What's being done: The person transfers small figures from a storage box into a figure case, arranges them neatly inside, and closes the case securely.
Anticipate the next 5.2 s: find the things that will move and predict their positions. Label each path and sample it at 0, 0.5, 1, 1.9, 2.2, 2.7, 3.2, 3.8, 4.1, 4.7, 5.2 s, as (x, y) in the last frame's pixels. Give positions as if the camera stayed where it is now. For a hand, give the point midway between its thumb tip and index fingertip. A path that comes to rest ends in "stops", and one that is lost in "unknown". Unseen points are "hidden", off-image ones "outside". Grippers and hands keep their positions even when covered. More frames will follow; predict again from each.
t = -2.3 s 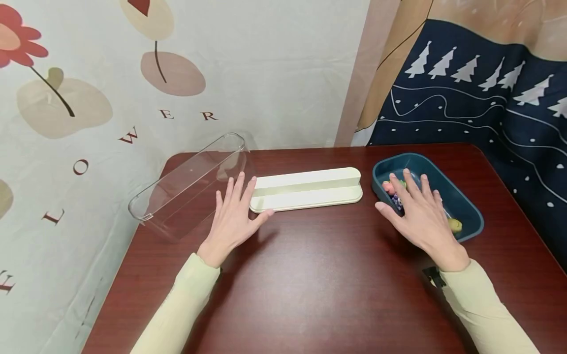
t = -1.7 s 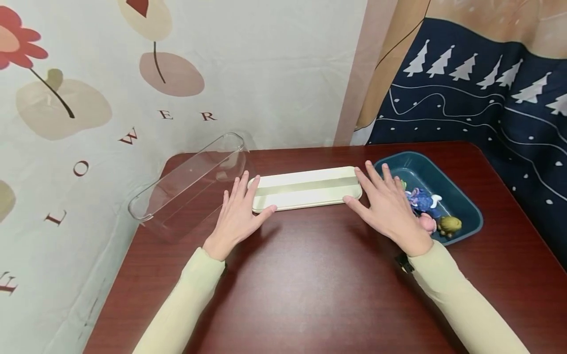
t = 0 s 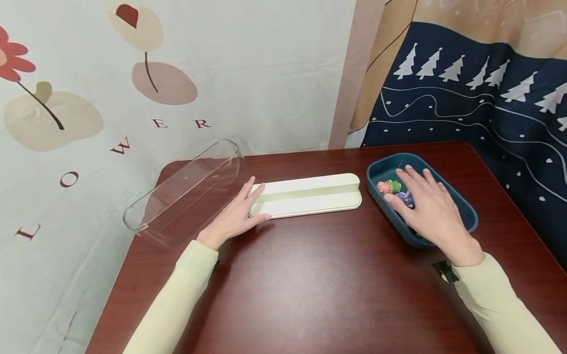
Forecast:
purple bunny figure: (406, 199) (406, 199) (406, 199) (406, 199) (398, 198) (398, 196) (395, 186) (330, 201) (308, 201) (288, 199) (269, 202)
left hand: (258, 200) (257, 195) (251, 189) (255, 194) (255, 195) (253, 193) (254, 194) (249, 192) (251, 196) (251, 205) (251, 205)
right hand: (385, 183) (410, 188) (404, 190) (396, 195) (393, 199) (403, 193) (401, 184) (333, 198) (308, 198) (285, 197) (263, 200)

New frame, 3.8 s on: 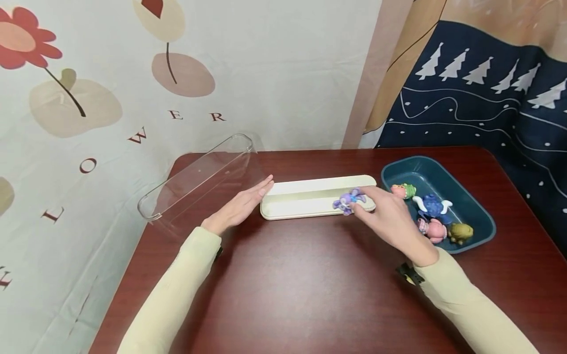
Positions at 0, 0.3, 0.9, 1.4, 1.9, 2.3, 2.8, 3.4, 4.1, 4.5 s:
purple bunny figure: (350, 202) (326, 201) (304, 197) (284, 199) (276, 201) stops
left hand: (262, 188) (263, 192) (263, 201) stops
right hand: (347, 198) (322, 197) (298, 195) (276, 197) (267, 199) (266, 198) (266, 198) (267, 198) (268, 195) (279, 192)

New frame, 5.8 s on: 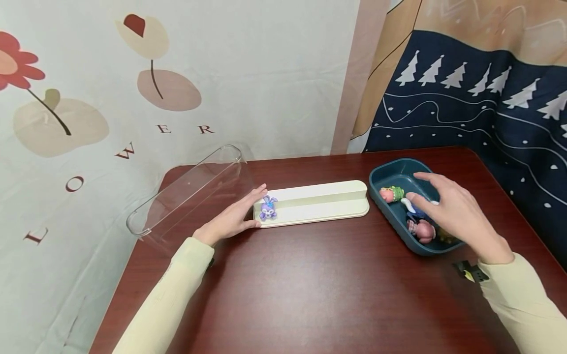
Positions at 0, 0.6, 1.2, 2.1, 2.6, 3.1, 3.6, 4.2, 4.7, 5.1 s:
pink and green figure: (392, 194) (392, 194) (392, 194) (392, 194) (390, 193) (391, 195) (394, 188) (403, 181) (395, 183) (373, 188)
right hand: (404, 186) (429, 184) (420, 189) (383, 183) (374, 191) (375, 196) (381, 192) (390, 181) (384, 182) (361, 187)

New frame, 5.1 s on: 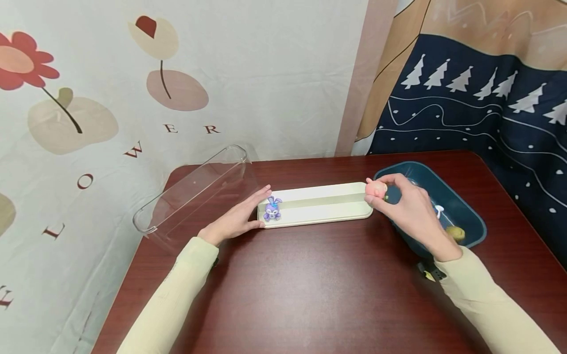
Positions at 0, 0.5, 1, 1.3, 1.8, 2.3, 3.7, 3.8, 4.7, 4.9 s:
pink and green figure: (377, 190) (350, 195) (323, 203) (317, 207) (322, 205) (331, 203) (325, 208) stops
right hand: (366, 189) (338, 194) (311, 203) (305, 207) (310, 206) (321, 203) (314, 208) (314, 208) (317, 207) (317, 203)

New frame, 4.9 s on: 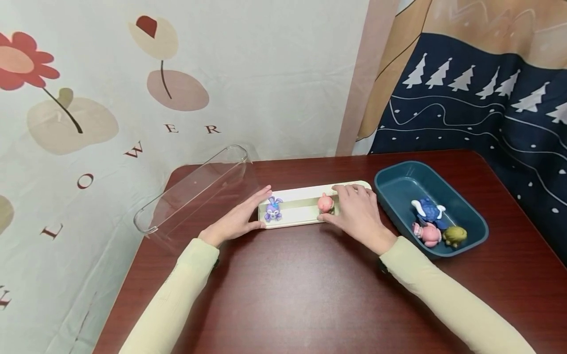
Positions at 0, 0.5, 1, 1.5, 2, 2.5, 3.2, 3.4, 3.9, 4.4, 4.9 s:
pink and green figure: (326, 205) (326, 206) (327, 207) (312, 208) (296, 209) (292, 209) stops
right hand: (318, 203) (319, 204) (319, 208) (304, 207) (288, 208) (284, 209) (281, 210) (284, 208) (307, 203) (351, 195) (394, 198)

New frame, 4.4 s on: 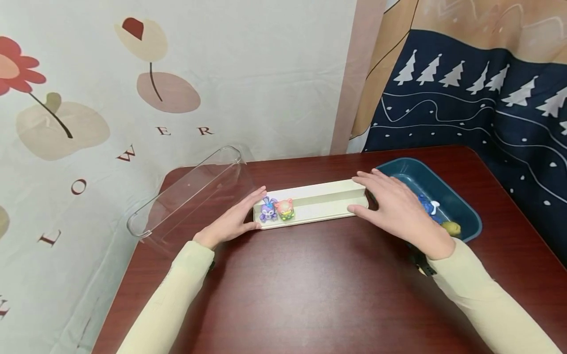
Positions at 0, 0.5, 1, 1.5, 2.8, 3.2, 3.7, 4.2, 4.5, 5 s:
dark blue figure with white horns: (427, 205) (427, 205) (427, 205) (421, 206) (420, 207) (416, 204) (417, 202) (415, 200) (410, 197) (389, 192)
right hand: (345, 193) (387, 196) (404, 204) (410, 209) (409, 207) (406, 200) (417, 206) (420, 196) (415, 192) (394, 184)

